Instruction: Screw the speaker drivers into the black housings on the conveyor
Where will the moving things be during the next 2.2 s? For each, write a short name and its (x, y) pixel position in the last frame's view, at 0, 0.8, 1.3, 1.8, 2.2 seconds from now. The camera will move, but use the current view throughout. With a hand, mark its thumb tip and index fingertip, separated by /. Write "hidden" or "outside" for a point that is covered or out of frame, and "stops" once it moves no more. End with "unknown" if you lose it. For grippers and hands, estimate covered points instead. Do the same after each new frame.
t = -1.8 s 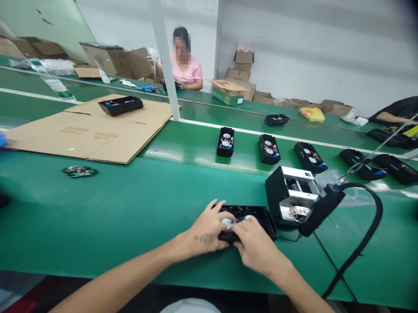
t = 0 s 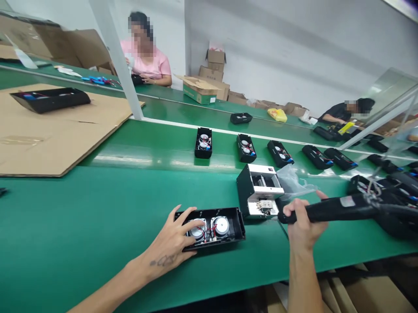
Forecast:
black speaker housing with two drivers: (210, 228) (213, 228) (213, 227) (209, 227) (172, 141)
black corded electric screwdriver: (327, 210) (257, 215) (255, 219) (253, 222) (311, 196)
left hand: (198, 252)/(195, 246) (198, 249)/(199, 242) (199, 245)/(202, 240) (195, 248)/(199, 241) (205, 257)/(202, 235)
right hand: (291, 199)/(308, 193) (211, 218)/(224, 199) unknown

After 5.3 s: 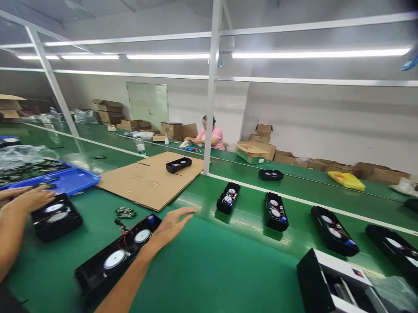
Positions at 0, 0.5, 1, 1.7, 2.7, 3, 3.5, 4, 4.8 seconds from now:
black speaker housing with two drivers: (124, 252) (167, 269) (213, 288) outside outside outside outside outside outside

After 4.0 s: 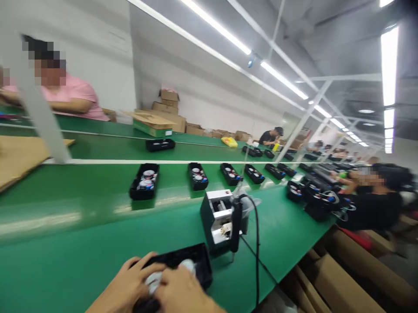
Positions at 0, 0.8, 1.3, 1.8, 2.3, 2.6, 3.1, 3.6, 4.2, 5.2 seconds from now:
black speaker housing with two drivers: (171, 275) (172, 274) (171, 277) (172, 277) (176, 288) (175, 286) (176, 281) (176, 281) (177, 286) (175, 289)
black corded electric screwdriver: (236, 224) (236, 224) (236, 224) (236, 224) (238, 224) (258, 222) (247, 212) (254, 209) (212, 256) (201, 261)
left hand: (145, 312)/(154, 303) (155, 309)/(146, 293) (154, 312)/(146, 293) (159, 309)/(148, 299) outside outside outside outside outside outside
right hand: outside/(148, 295) (156, 304)/(152, 290) (156, 309)/(159, 289) (160, 304)/(156, 296) (230, 230)/(239, 223) (240, 222)/(246, 215) (230, 217)/(237, 208) (237, 207)/(245, 204) (178, 271)/(187, 247) (164, 278)/(172, 256)

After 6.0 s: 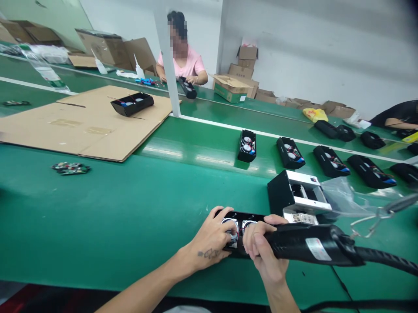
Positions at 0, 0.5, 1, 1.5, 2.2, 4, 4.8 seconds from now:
black corded electric screwdriver: (304, 243) (306, 245) (406, 249) outside (373, 215) (317, 240) (297, 208)
right hand: (259, 232)/(267, 221) (263, 232)/(271, 223) (409, 231)/(400, 216) outside (333, 203)/(344, 204) (275, 225)/(285, 215) (269, 198)/(280, 199)

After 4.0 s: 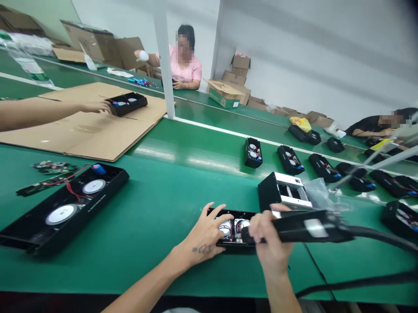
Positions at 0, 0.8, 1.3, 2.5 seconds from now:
black speaker housing with two drivers: (236, 231) (236, 228) (235, 228) (225, 229)
black corded electric screwdriver: (297, 227) (283, 203) (284, 203) (339, 214)
left hand: (226, 250)/(224, 242) (225, 250)/(224, 241) (224, 249)/(223, 241) (239, 251)/(235, 237)
right hand: (264, 217)/(273, 209) (260, 195)/(269, 197) (261, 196)/(270, 197) (314, 203)/(322, 203)

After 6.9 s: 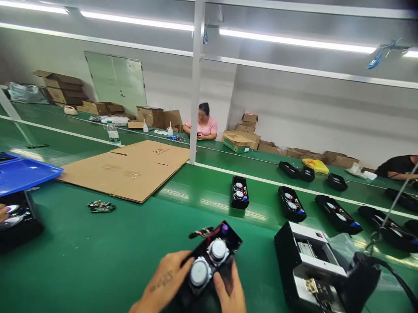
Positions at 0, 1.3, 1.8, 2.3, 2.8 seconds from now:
black speaker housing with two drivers: (208, 265) (249, 301) (248, 306) (249, 311) (248, 310)
left hand: (193, 257)/(193, 263) (242, 312)/(249, 295) outside outside outside
right hand: (220, 277)/(224, 256) (257, 297)/(254, 275) outside outside outside

